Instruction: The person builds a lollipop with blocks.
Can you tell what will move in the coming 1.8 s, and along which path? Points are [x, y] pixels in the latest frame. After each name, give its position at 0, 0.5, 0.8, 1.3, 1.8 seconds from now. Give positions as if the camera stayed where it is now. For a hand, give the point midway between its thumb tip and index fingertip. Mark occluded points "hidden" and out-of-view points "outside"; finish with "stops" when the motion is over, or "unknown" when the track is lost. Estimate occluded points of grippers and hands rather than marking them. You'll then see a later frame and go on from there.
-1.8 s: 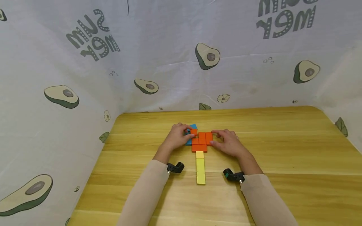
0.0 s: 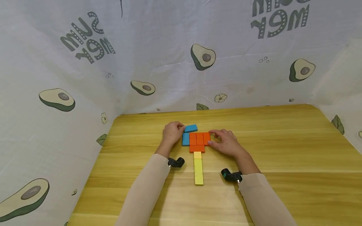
left hand: [191, 127] [196, 127] [197, 127] [194, 128] [190, 139]

